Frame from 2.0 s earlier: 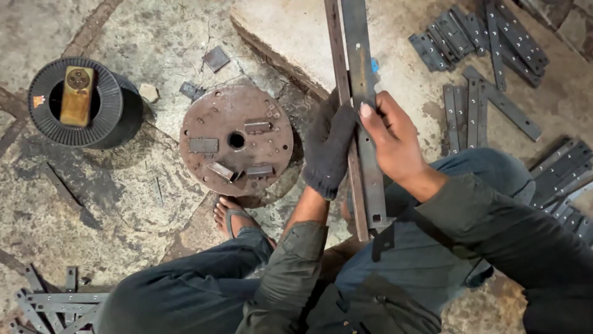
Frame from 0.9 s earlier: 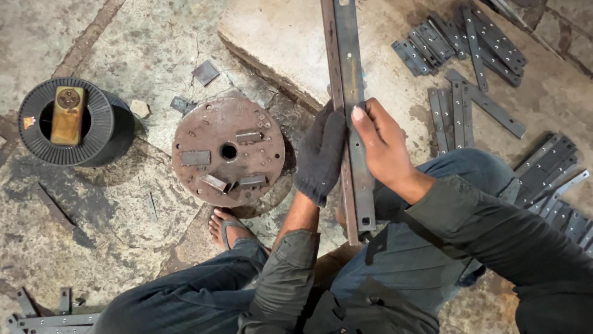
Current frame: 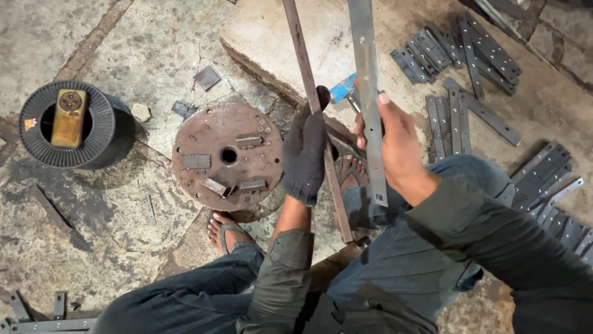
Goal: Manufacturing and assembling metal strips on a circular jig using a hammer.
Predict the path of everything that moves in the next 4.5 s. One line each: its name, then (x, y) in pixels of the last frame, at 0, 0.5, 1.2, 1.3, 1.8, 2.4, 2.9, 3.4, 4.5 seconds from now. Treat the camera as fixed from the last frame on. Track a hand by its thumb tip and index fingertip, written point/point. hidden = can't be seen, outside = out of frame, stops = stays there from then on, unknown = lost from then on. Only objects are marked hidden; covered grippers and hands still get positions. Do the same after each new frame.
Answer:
flat grey metal strip with holes: (370, 97) (353, 113) (352, 110) (351, 110) (341, 113) (359, 107) (350, 117) (354, 116) (356, 118)
long rusty square bar: (317, 113) (323, 121) (328, 122) (327, 123) (338, 104) (345, 91) (335, 113) (340, 116) (336, 123)
left hand: (316, 117)/(315, 100) (332, 121)/(332, 102) (335, 120)/(337, 105) (336, 120)/(339, 105) (329, 120)/(333, 107) (317, 120)/(320, 100) (332, 119)/(330, 105) (338, 119)/(341, 105) (337, 121)/(339, 108)
right hand: (387, 96)/(357, 88) (356, 116)/(355, 113) (353, 116)/(353, 114) (353, 116)/(353, 114) (343, 120)/(342, 111) (371, 100)/(340, 104) (353, 117)/(354, 117) (359, 113)/(357, 114) (360, 116)/(358, 114)

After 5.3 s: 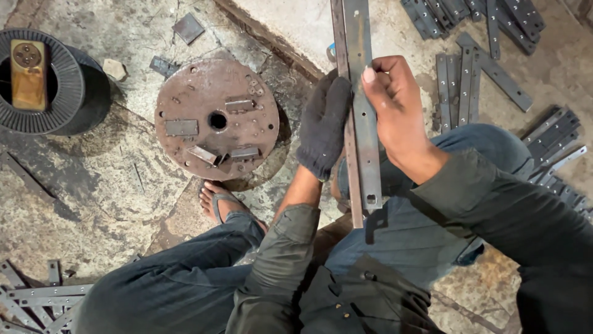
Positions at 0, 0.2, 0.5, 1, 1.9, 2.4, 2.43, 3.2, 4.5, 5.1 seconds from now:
flat grey metal strip with holes: (363, 82) (364, 79) (363, 81) (353, 85) outside (403, 6) (400, 4) (223, 118) (224, 129) (227, 135)
long rusty square bar: (346, 91) (347, 88) (344, 89) (308, 116) (294, 137) stops
blue-headed hammer: (334, 56) (334, 56) (334, 56) (334, 56) (334, 56) (334, 56) (334, 56) (334, 56) (188, 120) (189, 122)
left hand: (343, 83)/(350, 71) (344, 83)/(350, 69) (344, 83)/(350, 71) (317, 126)/(307, 122) (338, 93)/(331, 69) (381, 116)/(367, 94) (375, 114)/(361, 95) (244, 160)/(238, 163) (233, 167)/(232, 171) (236, 169)/(236, 179)
right hand: (368, 74)/(367, 74) (370, 72)/(367, 73) (366, 72)/(364, 73) (359, 71)/(360, 70) outside/(499, 2) (397, 34)/(423, 24) (391, 35)/(418, 25) (331, 74)/(339, 52) (253, 128)/(274, 119) (240, 129)/(252, 120)

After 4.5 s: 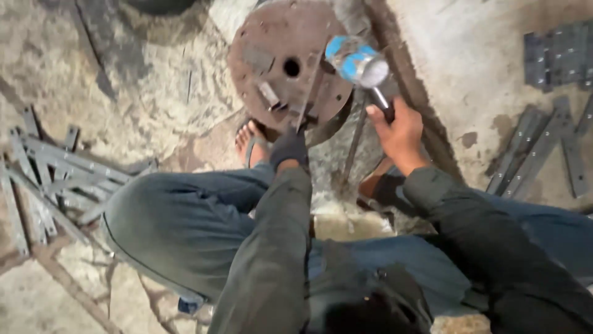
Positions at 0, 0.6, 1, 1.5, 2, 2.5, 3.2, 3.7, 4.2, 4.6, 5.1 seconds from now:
flat grey metal strip with holes: (310, 88) (309, 95) (306, 90) (313, 85) (313, 84) (318, 80) (316, 86) (361, 107) outside outside outside
long rusty square bar: (355, 139) (355, 139) (355, 139) (355, 139) (355, 139) (355, 139) (355, 139) (355, 139) (355, 139) (361, 135) (352, 127)
blue-headed hammer: (374, 85) (358, 85) (373, 64) (353, 95) (387, 59) (382, 43) (477, 85) (543, 85) stops
left hand: (300, 129)/(294, 132) (301, 133)/(293, 141) (296, 138)/(289, 146) (302, 131)/(297, 133) (301, 138)/(293, 143) (287, 151)/(279, 155) (311, 138)/(304, 138) (355, 150)/(354, 143) (492, 184)/(483, 163) (383, 153)/(364, 145) (377, 154)/(363, 148)
right hand: (364, 110)/(382, 111) (346, 102)/(356, 98) (359, 83)/(368, 88) (342, 105)/(358, 102) (371, 78)/(379, 88) (365, 61)/(376, 75) (464, 94)/(477, 94) (438, 74)/(457, 52) (554, 105)/(556, 114) outside outside

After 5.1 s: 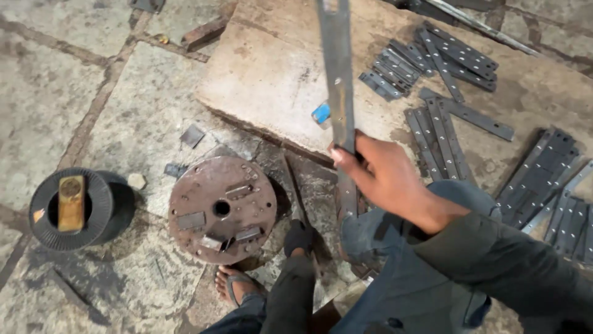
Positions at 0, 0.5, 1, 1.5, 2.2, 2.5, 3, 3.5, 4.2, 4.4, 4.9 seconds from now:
flat grey metal strip with holes: (341, 107) (339, 122) (324, 158) (303, 166) (300, 170) (300, 174) (301, 173) (300, 171) (297, 179) (299, 177) (324, 190)
long rusty square bar: (302, 213) (307, 200) (267, 162) (265, 176) (285, 181) (283, 186) (273, 182) (268, 202) (265, 219) (256, 232) (306, 241)
left hand: (322, 229)/(312, 230) (307, 206)/(304, 194) (273, 188)/(278, 165) (270, 190)/(269, 164) (288, 184)/(293, 169) (287, 185)/(290, 170) (284, 183)/(287, 166) (275, 182)/(285, 166) (275, 186)/(279, 169) (275, 187)/(283, 170) (323, 228)/(319, 231)
right hand: (337, 156)/(339, 146) (330, 155)/(338, 144) (322, 160)/(334, 172) (304, 173)/(321, 185) (302, 177)/(318, 188) (299, 180)/(310, 190) (299, 180)/(309, 187) (299, 183)/(311, 187) (296, 187)/(304, 189) (298, 185)/(314, 190) (322, 194)/(329, 195)

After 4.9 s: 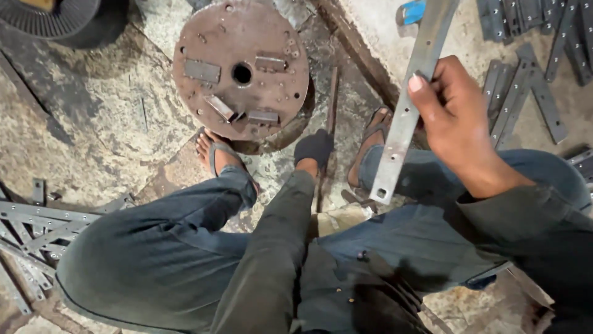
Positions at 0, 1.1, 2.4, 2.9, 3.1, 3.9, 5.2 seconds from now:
flat grey metal strip with holes: (417, 79) (264, 75) (260, 74) (258, 77) (265, 93) (260, 76) (257, 93)
long rusty square bar: (327, 137) (323, 123) stops
blue-headed hammer: (414, 23) (414, 23) (298, 60) (269, 79) (278, 84) (271, 98) (275, 68)
left hand: (332, 136)/(324, 138) (267, 122)/(265, 126) (261, 117)/(262, 118) (260, 121)/(260, 122) (264, 137)/(263, 139) (261, 122)/(259, 123) (263, 138)/(263, 141)
right hand: (414, 82)/(417, 87) (258, 84)/(264, 83) (309, 82)/(326, 86) (278, 95)/(294, 95) (287, 98)/(306, 102) (282, 110)/(300, 111) (285, 82)/(300, 83)

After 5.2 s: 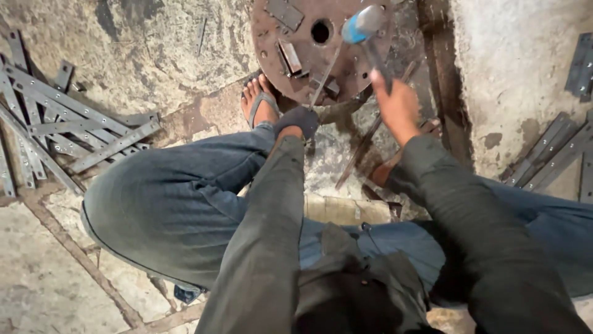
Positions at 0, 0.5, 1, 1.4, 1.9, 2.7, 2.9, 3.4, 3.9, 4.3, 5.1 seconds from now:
flat grey metal strip with holes: (330, 67) (346, 57) (336, 52) (335, 55) (350, 53) outside outside outside outside (589, 131) (590, 136)
long rusty square bar: (374, 126) (374, 126) (374, 126) (374, 126) (374, 126) (374, 126) (374, 126) (375, 134) (443, 97) (513, 111) (510, 114)
blue-headed hammer: (374, 56) (381, 68) (368, 72) (382, 42) (507, 61) (567, 85) stops
left hand: (314, 116)/(309, 118) (321, 93)/(315, 93) (317, 114)/(315, 110) (309, 121)/(309, 116) (335, 111)/(324, 112) (534, 171)/(493, 157) (455, 124)/(437, 119) (389, 150)/(377, 145) (469, 114)/(467, 86) (571, 118)/(578, 82) (578, 130)/(584, 97)
right hand: (378, 77)/(388, 83) (375, 89)/(384, 96) (369, 93)/(385, 109) (381, 68)/(391, 81) (502, 87)/(512, 88) outside outside outside outside (585, 135)/(566, 150) (587, 140)/(568, 155)

